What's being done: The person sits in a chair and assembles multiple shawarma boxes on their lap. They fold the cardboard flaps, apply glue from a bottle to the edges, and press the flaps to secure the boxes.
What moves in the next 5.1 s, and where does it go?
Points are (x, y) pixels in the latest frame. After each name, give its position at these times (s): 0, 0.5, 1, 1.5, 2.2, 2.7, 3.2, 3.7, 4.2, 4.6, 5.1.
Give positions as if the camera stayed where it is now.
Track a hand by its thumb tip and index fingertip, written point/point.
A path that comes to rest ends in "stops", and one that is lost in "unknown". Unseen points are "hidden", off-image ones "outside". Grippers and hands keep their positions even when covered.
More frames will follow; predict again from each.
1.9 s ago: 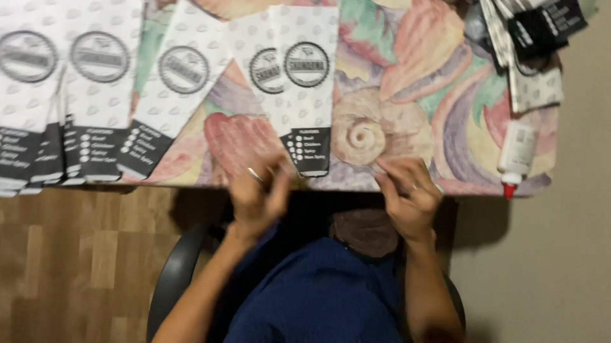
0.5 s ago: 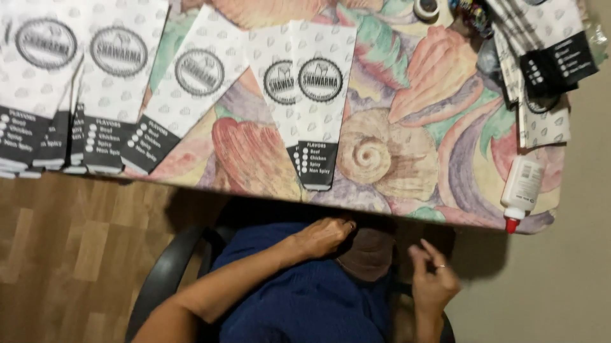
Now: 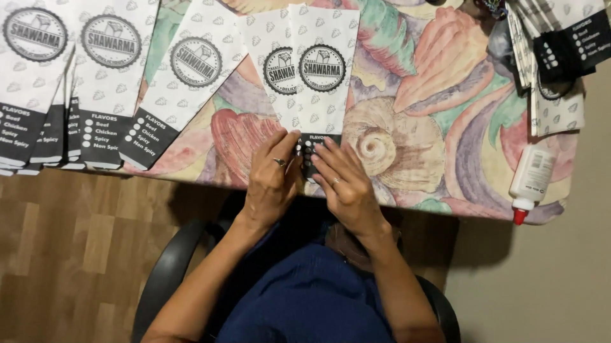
white and black shawarma sleeve: (322, 91) (379, 107) (382, 112) (381, 114) (383, 116) (471, 131) (481, 133) (481, 133) (481, 133) (481, 133) (488, 133)
white and black shawarma sleeve: (284, 94) (306, 94) (306, 94) (306, 94) (306, 94) (324, 95) (391, 115) (384, 116) (383, 116) (388, 115) (442, 123)
left hand: (298, 156)/(299, 135) (351, 191)/(357, 183) (367, 200)/(364, 191) (369, 195)/(365, 192) (366, 194)/(368, 191) (333, 183)/(346, 171) (361, 202)/(369, 191) (372, 203)/(372, 197) (366, 191)/(369, 189) (369, 195)/(380, 179) (412, 200)/(427, 185)
right hand: (310, 173)/(309, 156) (365, 193)/(369, 185) (367, 199)/(372, 194) (374, 196)/(376, 194) (371, 193)/(372, 179) (443, 203)/(447, 187) (397, 201)/(402, 198) (375, 202)/(381, 195) (381, 195)/(387, 192) (447, 203)/(449, 193) (461, 204)/(471, 191)

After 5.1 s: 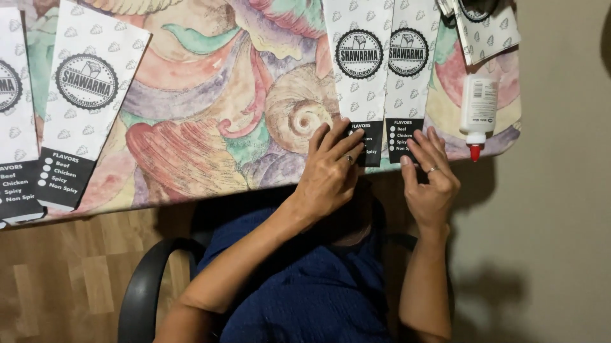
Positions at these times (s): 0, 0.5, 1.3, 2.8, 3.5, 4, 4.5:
white and black shawarma sleeve: (408, 76) (406, 77) (384, 83) (383, 84) (383, 84) (394, 81) (399, 81)
white and black shawarma sleeve: (361, 78) (358, 78) (344, 83) (344, 83) (344, 83) (353, 81) (358, 83)
white and black shawarma sleeve: (82, 105) (82, 105) (232, 97) (259, 92) (261, 93) (290, 86) (315, 85)
left hand: (355, 165)/(365, 146) (356, 173)/(365, 149) (223, 160)/(217, 145) (273, 182)/(269, 179) (268, 178)/(271, 170) (294, 173)/(304, 153) (320, 170)/(322, 151)
right hand: (404, 156)/(408, 140) (406, 157)/(411, 140) (385, 162)/(387, 153) (280, 185)/(282, 182) (288, 178)/(283, 174) (359, 164)/(362, 148) (359, 165)/(363, 150)

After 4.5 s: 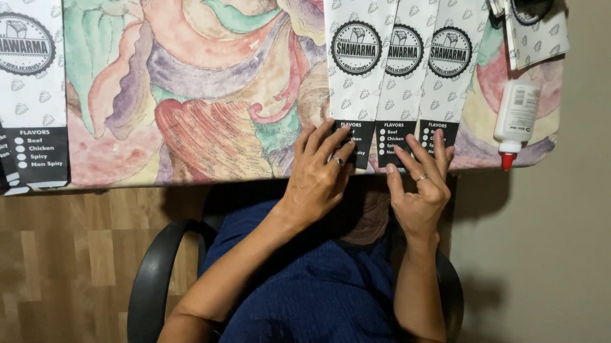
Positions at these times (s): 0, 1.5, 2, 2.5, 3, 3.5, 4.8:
white and black shawarma sleeve: (355, 74) (340, 76) (340, 76) (340, 76) (340, 76) (340, 76) (349, 72)
white and black shawarma sleeve: (27, 69) (18, 71) (263, 72) (281, 74) (278, 74) (277, 75) (299, 75)
white and black shawarma sleeve: hidden outside (137, 73) (185, 72) stops
left hand: (348, 164)/(353, 144) outside (233, 130)/(194, 95) (254, 152)/(251, 138) (280, 175)/(276, 170) (279, 164)/(277, 162) (304, 171)/(307, 149)
right hand: (389, 162)/(396, 147) (390, 160)/(392, 153) (318, 164)/(313, 154) (290, 169)/(278, 154) (290, 178)/(293, 168) (290, 165)/(296, 162) (345, 161)/(350, 142)

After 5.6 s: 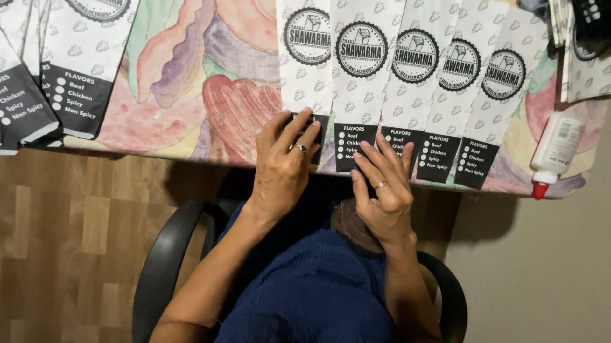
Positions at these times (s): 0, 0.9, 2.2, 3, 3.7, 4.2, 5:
white and black shawarma sleeve: (307, 65) (307, 71) (303, 76) stops
white and black shawarma sleeve: (93, 27) (93, 27) (98, 35) (262, 62) (257, 64) (256, 64) (262, 67)
white and black shawarma sleeve: hidden hidden outside outside outside outside (199, 59)
left hand: (317, 142)/(318, 125) (307, 173)/(306, 166) (156, 106)/(94, 63) (277, 141)/(269, 116) (247, 164)/(249, 161) (227, 152)/(234, 151) (237, 137)/(227, 109)
right hand: (352, 168)/(354, 154) (309, 175)/(315, 164) (314, 168)/(306, 160) (311, 170)/(302, 161) (261, 167)/(265, 165) (265, 161)/(262, 157) (266, 165)/(255, 151)

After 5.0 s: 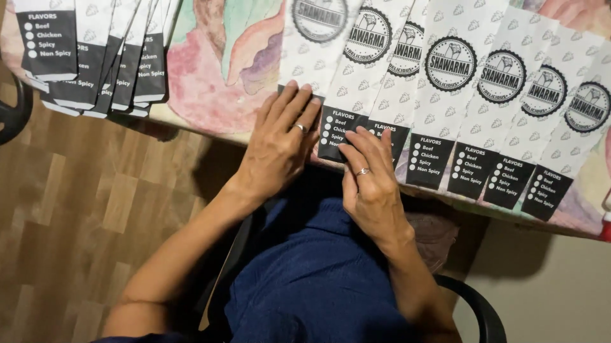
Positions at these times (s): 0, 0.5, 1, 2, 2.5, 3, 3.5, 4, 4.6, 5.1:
white and black shawarma sleeve: (46, 6) (46, 6) (46, 6) (46, 6) (86, 14) (123, 22) (258, 38) stops
left hand: (318, 130)/(317, 100) (292, 154)/(289, 138) (283, 149)/(282, 144) (173, 83)/(157, 55) (161, 53)/(49, 20) (153, 53)/(146, 36) (284, 113)/(267, 88) (237, 125)/(233, 111) (232, 137)/(233, 132) (227, 124)/(226, 118)
right hand: (346, 160)/(340, 145) (325, 161)/(324, 148) (291, 154)/(298, 149) (303, 149)/(298, 146) (303, 150)/(298, 146) (304, 150)/(299, 144) (305, 149)/(295, 141) (302, 150)/(283, 142) (240, 140)/(248, 135) (254, 134)/(253, 131)

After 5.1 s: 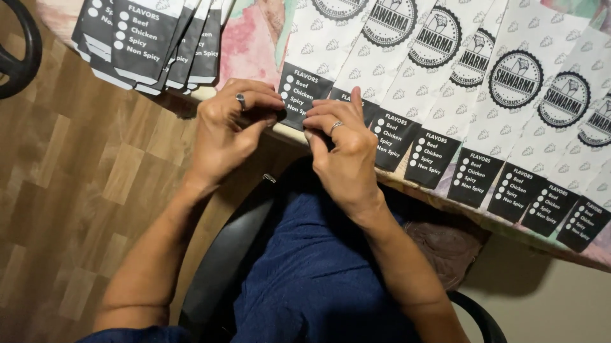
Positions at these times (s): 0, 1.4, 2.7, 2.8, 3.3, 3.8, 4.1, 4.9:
white and black shawarma sleeve: (155, 5) hidden (274, 18) (271, 20) (260, 11) (253, 12) (254, 11) (264, 8)
right hand: (303, 129)/(305, 126) (309, 130)/(304, 128) (314, 132)/(298, 120) (316, 132)/(298, 119) (240, 120)/(248, 113) (247, 107)/(251, 111) (254, 106)/(253, 102) (261, 109)/(256, 108)

